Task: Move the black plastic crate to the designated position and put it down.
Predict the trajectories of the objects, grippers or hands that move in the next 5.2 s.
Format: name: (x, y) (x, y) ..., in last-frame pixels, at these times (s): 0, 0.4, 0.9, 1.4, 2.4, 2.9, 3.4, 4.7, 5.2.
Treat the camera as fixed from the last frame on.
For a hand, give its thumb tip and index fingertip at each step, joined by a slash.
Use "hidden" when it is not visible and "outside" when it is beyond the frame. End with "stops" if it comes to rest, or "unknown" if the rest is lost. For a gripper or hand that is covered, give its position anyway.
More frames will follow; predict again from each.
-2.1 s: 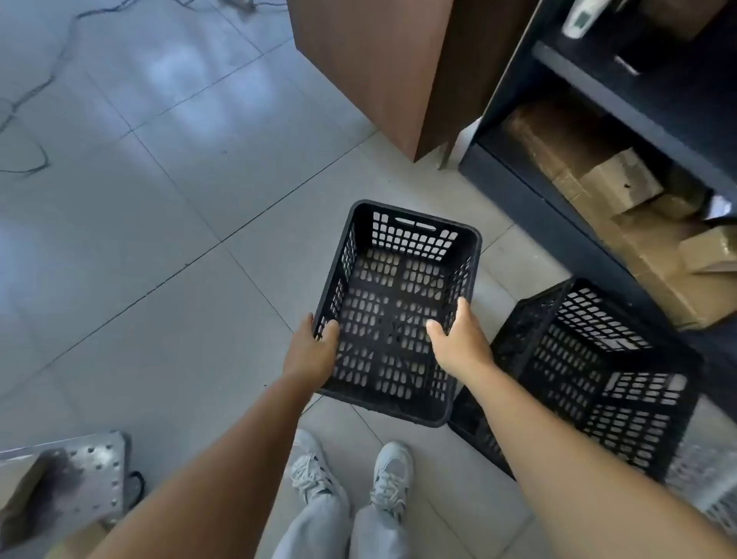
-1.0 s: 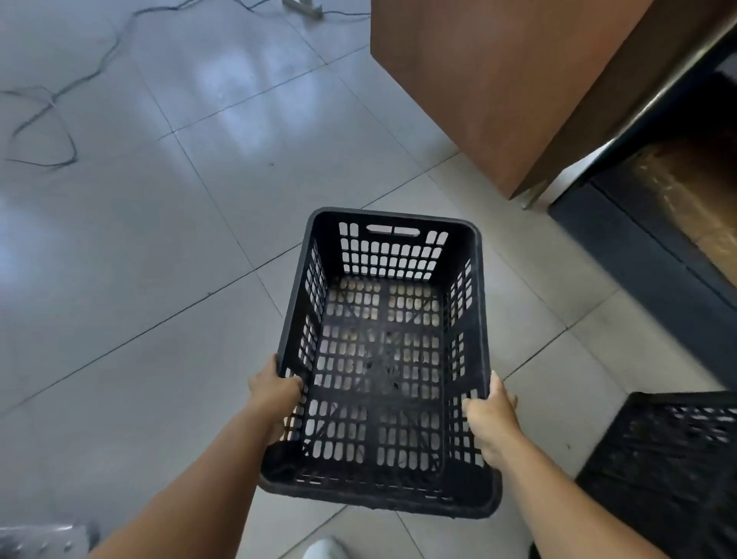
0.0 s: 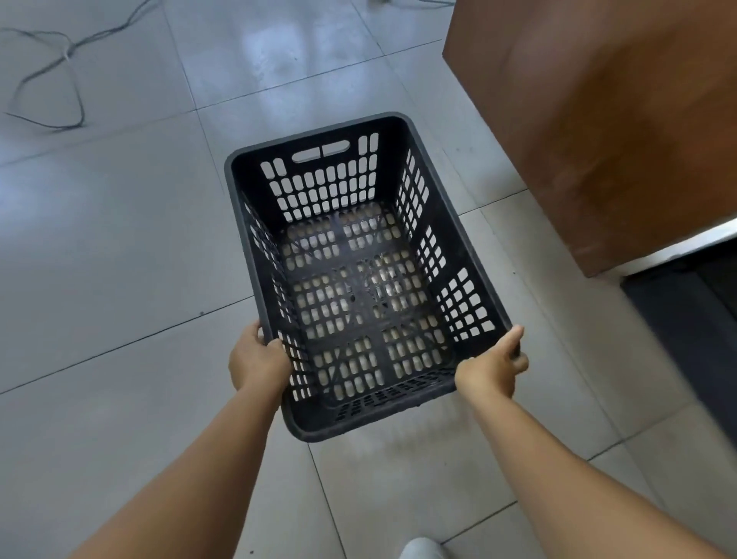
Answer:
black plastic crate: (363, 280) (359, 246) (352, 256) stops
black plastic crate: outside outside outside outside outside outside outside (531, 551) (410, 350)
left hand: (273, 345)/(273, 318) (306, 333)/(287, 295) (488, 428)/(431, 353) unknown
right hand: (478, 371)/(526, 326) (464, 327)/(512, 298) (635, 470)/(663, 446) unknown

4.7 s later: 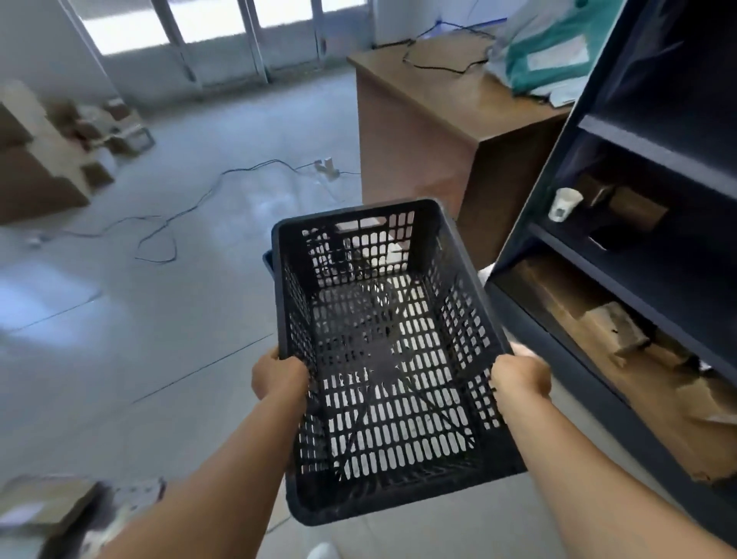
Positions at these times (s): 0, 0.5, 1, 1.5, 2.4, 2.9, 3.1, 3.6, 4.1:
black plastic crate: (386, 360) (329, 291) (327, 243) (322, 245) (320, 240) (319, 228) stops
left hand: (289, 371)/(298, 345) (240, 297)/(244, 275) (265, 244)/(264, 232) (269, 243)/(269, 231) (272, 252)/(271, 240) (289, 273)/(285, 262) (288, 275)/(283, 261) (289, 282)/(283, 267) (287, 280)/(276, 266)
right hand: (510, 367)/(499, 349) (423, 279)/(420, 261) (398, 220)/(394, 212) (384, 225)/(380, 219) (380, 227)/(377, 219) (398, 244)/(395, 233) (403, 241)/(397, 236) stops

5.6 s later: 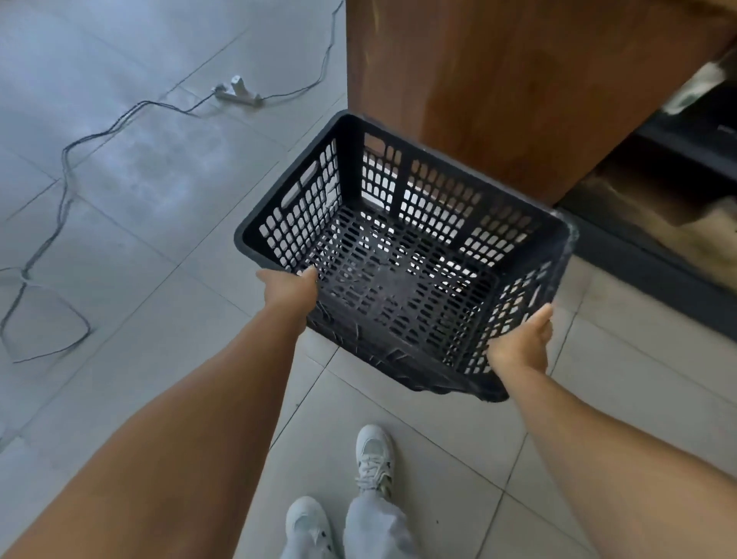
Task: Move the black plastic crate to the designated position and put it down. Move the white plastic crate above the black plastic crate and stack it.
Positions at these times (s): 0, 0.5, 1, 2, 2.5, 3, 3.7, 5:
black plastic crate: (403, 259) (398, 257) (398, 260) outside stops
right hand: (511, 348)/(556, 306) (517, 354)/(556, 313) (514, 339)/(558, 309) outside outside outside outside outside

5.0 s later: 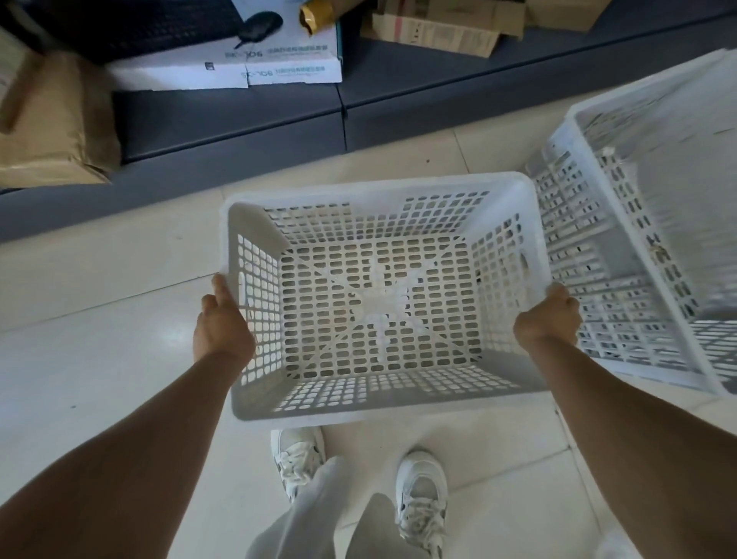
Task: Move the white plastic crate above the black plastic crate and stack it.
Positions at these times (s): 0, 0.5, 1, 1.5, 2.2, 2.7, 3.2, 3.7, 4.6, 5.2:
white plastic crate: (383, 300) (349, 302) (193, 353) outside hidden hidden hidden hidden hidden hidden
left hand: (242, 333)/(217, 274) (170, 357)/(142, 298) outside unknown
right hand: (532, 320)/(554, 289) (526, 306)/(540, 270) (439, 235)/(455, 183) outside unknown

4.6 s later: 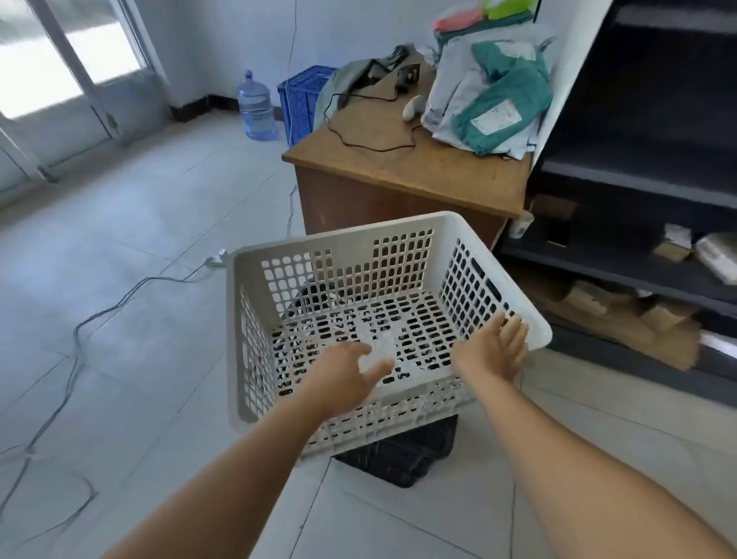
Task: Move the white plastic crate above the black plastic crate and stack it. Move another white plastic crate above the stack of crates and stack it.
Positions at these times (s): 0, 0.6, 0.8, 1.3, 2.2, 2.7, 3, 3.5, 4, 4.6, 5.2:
white plastic crate: (374, 328) (370, 323) (373, 313) (382, 321) (377, 316) (376, 316) (375, 313) (375, 312) (381, 320) stops
left hand: (393, 359)/(373, 344) (344, 383)/(354, 387) (323, 360)/(333, 361) (300, 349)/(306, 351) (274, 338)/(246, 309) (291, 334)/(264, 342) (290, 340)/(267, 329) (307, 354)/(252, 334) (432, 419)/(434, 364) outside outside
right hand: (464, 344)/(505, 310) (459, 362)/(452, 371) (442, 365)/(437, 376) (412, 378)/(399, 390) (417, 374)/(451, 365) (428, 370)/(474, 367) (431, 366)/(467, 363) (413, 383)/(430, 366) (527, 460)/(540, 423) outside outside

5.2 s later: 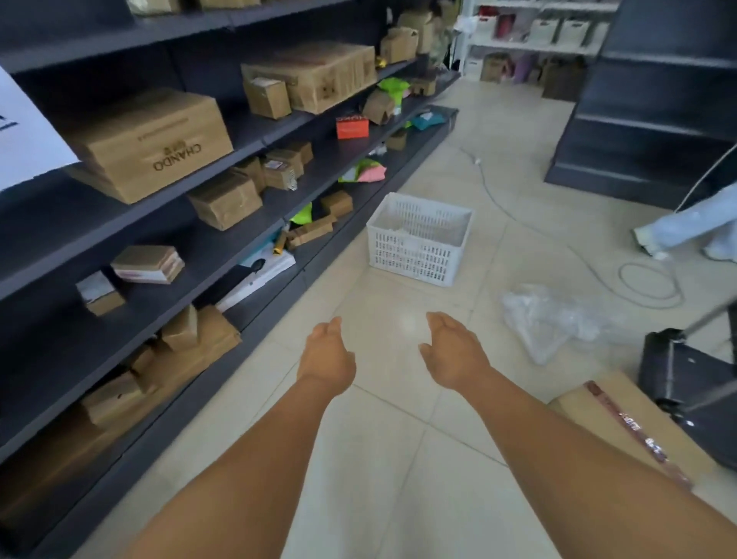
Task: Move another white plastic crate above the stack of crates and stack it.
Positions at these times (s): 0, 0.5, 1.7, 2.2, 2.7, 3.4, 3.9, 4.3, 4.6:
white plastic crate: (419, 237) (419, 237) (419, 237) (419, 237) (423, 241) (406, 240) (385, 256) (387, 289) (392, 312)
left hand: (348, 347)/(333, 312) (407, 220)/(393, 203) (423, 183)/(407, 185) (427, 223)/(412, 227) (424, 241)/(406, 238) (414, 237)/(396, 240) (427, 254)/(410, 263) (459, 283)/(445, 295) (491, 304)/(477, 323)
right hand: (424, 340)/(430, 310) (465, 216)/(473, 199) (452, 168)/(448, 162) (449, 203)/(442, 194) (451, 209)/(444, 205) (427, 197)/(420, 194) (392, 194)/(382, 194) (377, 208)/(364, 211) (361, 214)/(346, 220)

